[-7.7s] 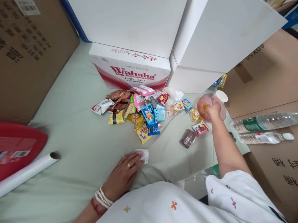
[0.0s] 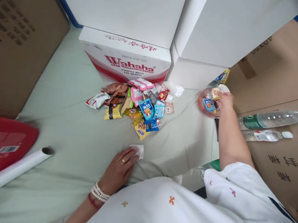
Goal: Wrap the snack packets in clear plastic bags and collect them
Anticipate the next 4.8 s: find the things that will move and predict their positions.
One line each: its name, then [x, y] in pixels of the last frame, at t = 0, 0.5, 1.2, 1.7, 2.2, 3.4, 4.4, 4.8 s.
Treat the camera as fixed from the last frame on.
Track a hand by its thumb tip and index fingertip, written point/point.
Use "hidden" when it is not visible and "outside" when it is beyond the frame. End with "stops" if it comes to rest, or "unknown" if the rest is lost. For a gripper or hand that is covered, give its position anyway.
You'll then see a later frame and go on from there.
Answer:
small yellow biscuit packet: [216, 93] [208, 96] stops
clear plastic bag: [137, 151] [137, 151] [134, 155] [141, 156] [145, 163] [150, 147] [141, 149] [141, 156]
left hand: [131, 162]/[139, 157] [133, 161]/[137, 160] [127, 160]/[131, 159] [133, 159]/[134, 159] [133, 171]/[136, 169] [143, 159]/[136, 160] [139, 152]/[139, 151] [131, 148]/[132, 146]
right hand: [216, 91]/[218, 90] [210, 97]/[209, 94] [169, 121]/[168, 120] [146, 159]/[148, 158] [149, 161]/[151, 158] [161, 143]/[162, 142] [137, 154]/[140, 154] [158, 151]/[159, 152]

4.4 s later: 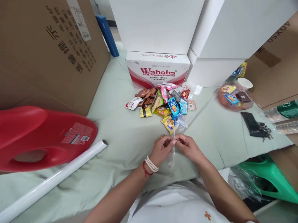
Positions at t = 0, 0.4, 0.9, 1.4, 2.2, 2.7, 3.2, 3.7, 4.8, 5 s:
clear plastic bag: [174, 139] [175, 146] [177, 146] [180, 144] [176, 157] [175, 156] [178, 154] [182, 152] [184, 139] [182, 132]
left hand: [175, 140]/[173, 142] [168, 136]/[166, 137] [170, 136]/[167, 143] [171, 140]/[170, 148] [168, 134]/[169, 138] [170, 136]/[172, 135] [170, 134]/[169, 132] [172, 136]/[170, 139] [165, 132]/[163, 134] [160, 130]/[156, 132]
right hand: [174, 141]/[174, 143] [191, 139]/[191, 142] [183, 132]/[180, 130] [187, 131]/[187, 132] [189, 133]/[184, 134] [189, 129]/[187, 130] [191, 127]/[192, 128] [196, 124]/[197, 124] [188, 132]/[190, 135] [200, 135]/[203, 137]

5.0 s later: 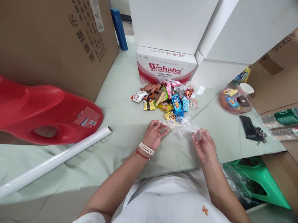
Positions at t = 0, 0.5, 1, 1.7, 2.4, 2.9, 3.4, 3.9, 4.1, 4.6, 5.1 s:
clear plastic bag: [182, 126] [183, 135] [183, 139] [175, 142] [185, 143] [180, 148] stops
light blue snack packet: [186, 104] [186, 104] [186, 104] [186, 104] [186, 104] [186, 104] [186, 104] [185, 102] [185, 101] [192, 99] [182, 103]
left hand: [162, 122]/[158, 124] [171, 129]/[169, 139] [175, 138]/[169, 140] [155, 142]/[152, 145] [171, 152]/[167, 132] [162, 159]/[164, 139] [163, 149]/[165, 141] [162, 156]/[165, 140] stops
right hand: [199, 130]/[201, 133] [196, 143]/[195, 145] [204, 143]/[203, 145] [198, 130]/[200, 133] [207, 126]/[207, 128] [211, 133]/[213, 132] [182, 105]/[187, 104] [186, 106]/[188, 103] [182, 104]/[188, 103] [193, 102]/[194, 102] [173, 106]/[183, 108]

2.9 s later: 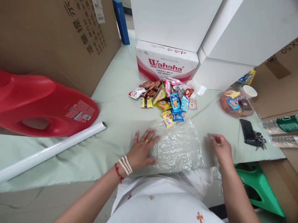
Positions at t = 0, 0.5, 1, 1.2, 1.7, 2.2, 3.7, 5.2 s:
clear plastic bag: [177, 146] [177, 146] [177, 146] [177, 146] [177, 146] [177, 146] [177, 146] [165, 139]
light blue snack packet: [184, 104] [184, 104] [183, 102] [184, 100] [191, 99] [180, 103] [172, 144] [169, 140]
left hand: [155, 159]/[160, 138] [157, 148]/[160, 140] [155, 155]/[160, 139] [155, 154]/[159, 140] [156, 154]/[160, 140] [156, 153]/[160, 140] [150, 158]/[155, 139] [146, 147]/[148, 141]
right hand: [208, 135]/[210, 134] [180, 105]/[186, 104] [185, 106]/[187, 103] [180, 104]/[187, 103] [191, 102]/[193, 102] [170, 105]/[181, 108] [176, 147]/[171, 145] [179, 133]/[180, 135]

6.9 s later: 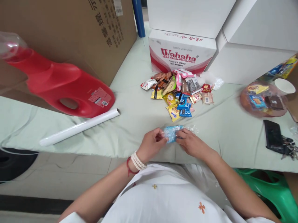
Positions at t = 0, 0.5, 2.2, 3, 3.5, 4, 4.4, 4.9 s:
clear plastic bag: [173, 133] [182, 133] [261, 105] hidden hidden hidden [264, 105] [264, 105]
light blue snack packet: [172, 133] [180, 133] [261, 106] hidden hidden hidden [264, 105] [264, 105]
crumpled clear plastic bag: [213, 80] [213, 80] [213, 80] [213, 80] [213, 80] [213, 80] [210, 78] [204, 81]
left hand: [168, 138]/[166, 140] [176, 131]/[175, 124] [139, 143]/[140, 143] [139, 143]/[141, 144] [139, 143]/[141, 143] [139, 143]/[141, 143] [139, 143]/[141, 144] [137, 145]/[140, 145]
right hand: [179, 142]/[178, 147] [193, 132]/[194, 129] [275, 104]/[271, 102] unknown

